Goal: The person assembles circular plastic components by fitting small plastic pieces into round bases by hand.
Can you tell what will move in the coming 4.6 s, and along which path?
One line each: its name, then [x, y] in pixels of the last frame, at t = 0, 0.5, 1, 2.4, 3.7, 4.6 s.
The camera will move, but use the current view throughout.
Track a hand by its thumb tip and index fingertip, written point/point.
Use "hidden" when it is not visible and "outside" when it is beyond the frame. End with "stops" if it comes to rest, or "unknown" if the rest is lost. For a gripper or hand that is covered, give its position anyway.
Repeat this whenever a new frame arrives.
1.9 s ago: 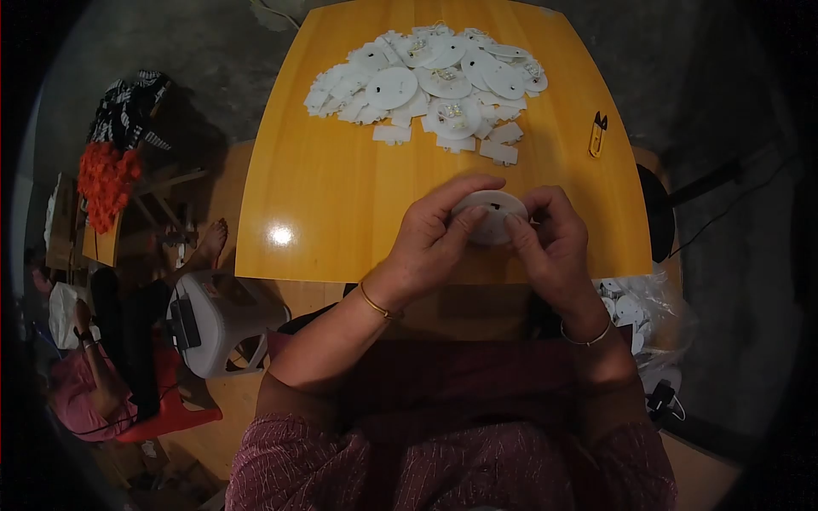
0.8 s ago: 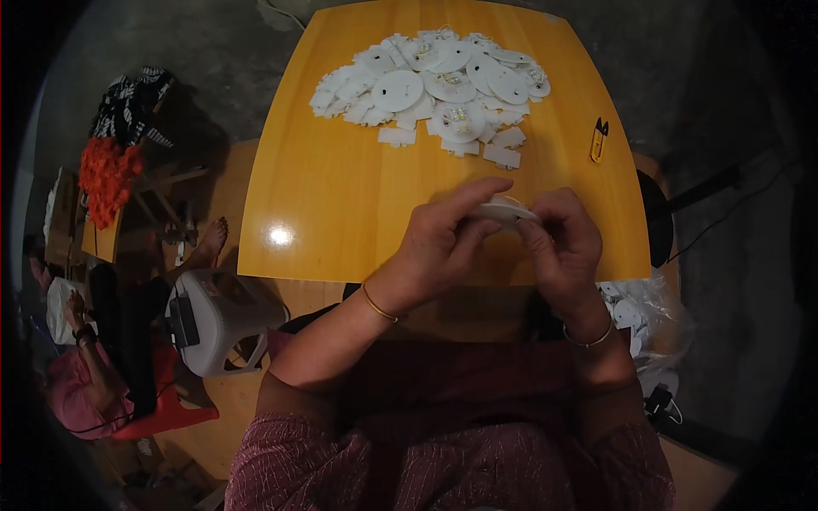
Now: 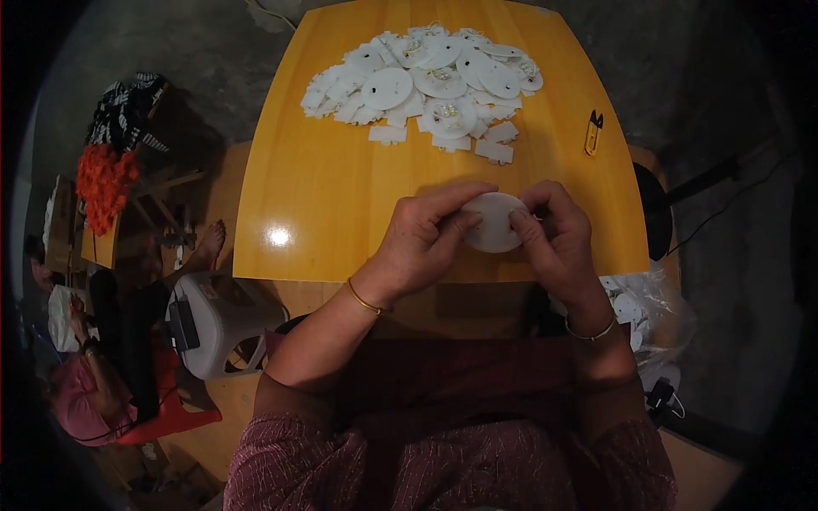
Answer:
white round plastic base: [493, 222] [498, 225] [489, 232] [515, 209] [584, 206] hidden
left hand: [473, 220]/[492, 190] [475, 219]/[495, 192] [475, 223]/[488, 203] [460, 194]/[469, 202] [490, 228]/[498, 214] [483, 225]/[488, 210]
right hand: [515, 213]/[523, 212] [517, 210]/[523, 211] [508, 220]/[516, 220] [534, 208]/[542, 211] [610, 228]/[604, 204] [637, 337]/[638, 340]

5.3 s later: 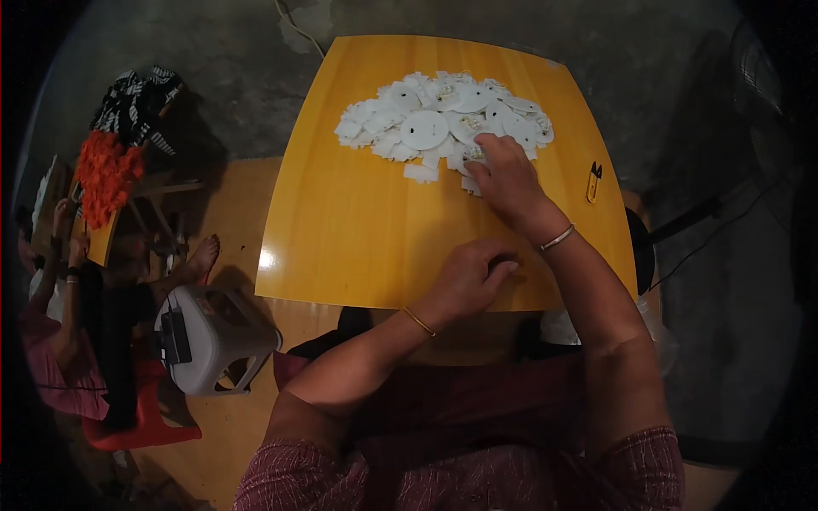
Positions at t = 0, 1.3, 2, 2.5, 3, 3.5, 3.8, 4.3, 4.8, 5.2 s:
white round plastic base: [477, 156] [531, 198] [529, 229] [520, 230] [527, 237] [521, 247] [519, 249] [525, 249] [519, 247] [513, 241]
left hand: [510, 266]/[512, 255] [508, 257]/[508, 238] [515, 236]/[526, 221] [510, 244]/[517, 221] [514, 243]/[522, 207] [515, 251]/[521, 215] [513, 247]/[521, 225] [521, 247]/[529, 224] [516, 242]/[522, 221] [509, 234]/[509, 221]
right hand: [482, 164]/[484, 143] [551, 204]/[545, 194] [567, 229]/[567, 214] [540, 239]/[534, 226] [548, 249]/[548, 237] [538, 243]/[539, 229] [534, 247]/[535, 242] [535, 250]/[538, 246] [540, 244]/[541, 243] [529, 244]/[532, 241]

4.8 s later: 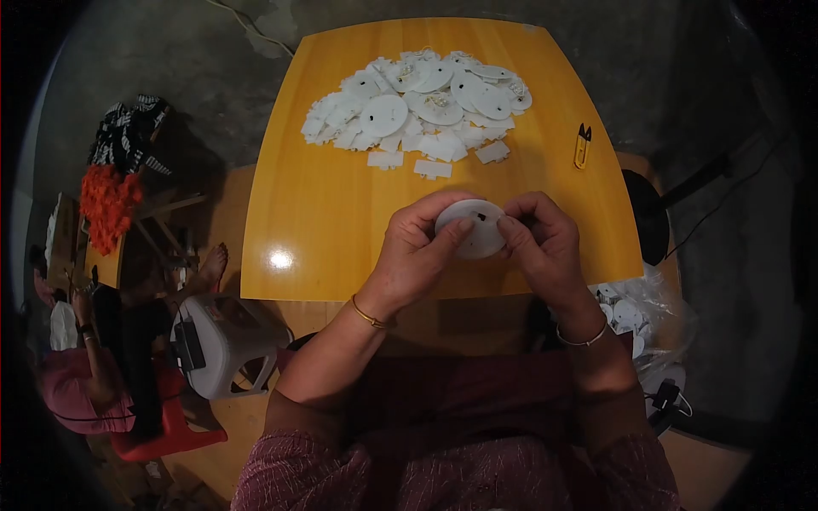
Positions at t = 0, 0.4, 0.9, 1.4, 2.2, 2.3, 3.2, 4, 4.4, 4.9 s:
left hand: [471, 223]/[478, 199] [469, 214]/[470, 200] [472, 236]/[479, 213] [483, 237]/[489, 219] [468, 219]/[467, 188] [464, 215]/[464, 188] [470, 228]/[474, 203] [472, 231]/[476, 204] [468, 220]/[466, 191] [468, 220]/[468, 194]
right hand: [502, 222]/[505, 221] [496, 223]/[500, 219] [494, 224]/[496, 222] [493, 236]/[497, 226] [496, 226]/[504, 221] [495, 226]/[502, 219] [484, 234]/[490, 224] [488, 238]/[497, 232] [487, 226]/[493, 223] [489, 234]/[496, 235]

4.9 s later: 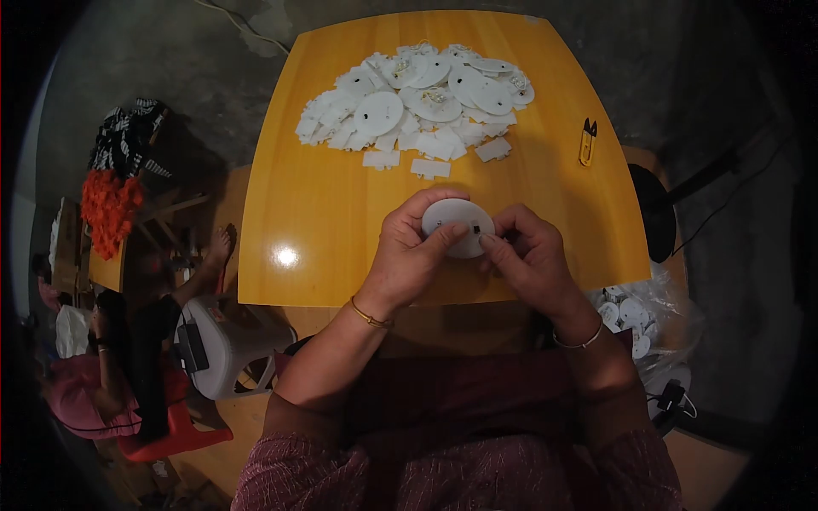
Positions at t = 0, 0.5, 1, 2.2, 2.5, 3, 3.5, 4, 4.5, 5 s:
left hand: [465, 225]/[465, 196] [467, 230]/[467, 203] [475, 229]/[480, 203] [471, 244]/[477, 207] [465, 229]/[467, 200] [465, 232]/[471, 212] [466, 233]/[472, 217] [472, 235]/[474, 217] [474, 239]/[474, 218] [464, 229]/[470, 208]
right hand: [487, 239]/[495, 240] [485, 237]/[495, 238] [489, 234]/[495, 229] [487, 227]/[492, 221] [491, 220]/[495, 213] [481, 231]/[488, 223] [483, 235]/[491, 228] [485, 236]/[494, 230] [488, 239]/[498, 232] [484, 226]/[491, 224]

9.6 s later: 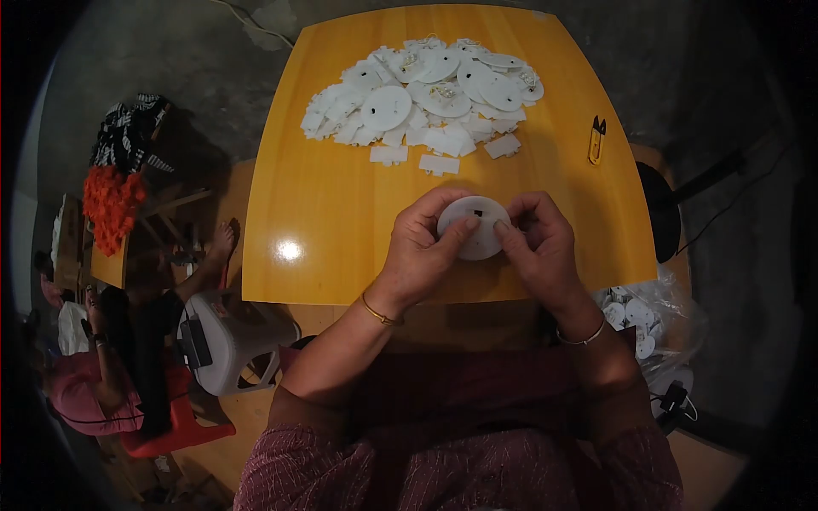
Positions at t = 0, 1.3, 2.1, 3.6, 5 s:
left hand: [474, 223]/[475, 199] [473, 219]/[477, 188] [475, 229]/[490, 212] [484, 228]/[485, 197] [476, 231]/[491, 221]
right hand: [502, 221]/[510, 219] [501, 218]/[507, 212] [497, 233]/[500, 226] [510, 222]/[514, 219] [501, 240]/[506, 228]

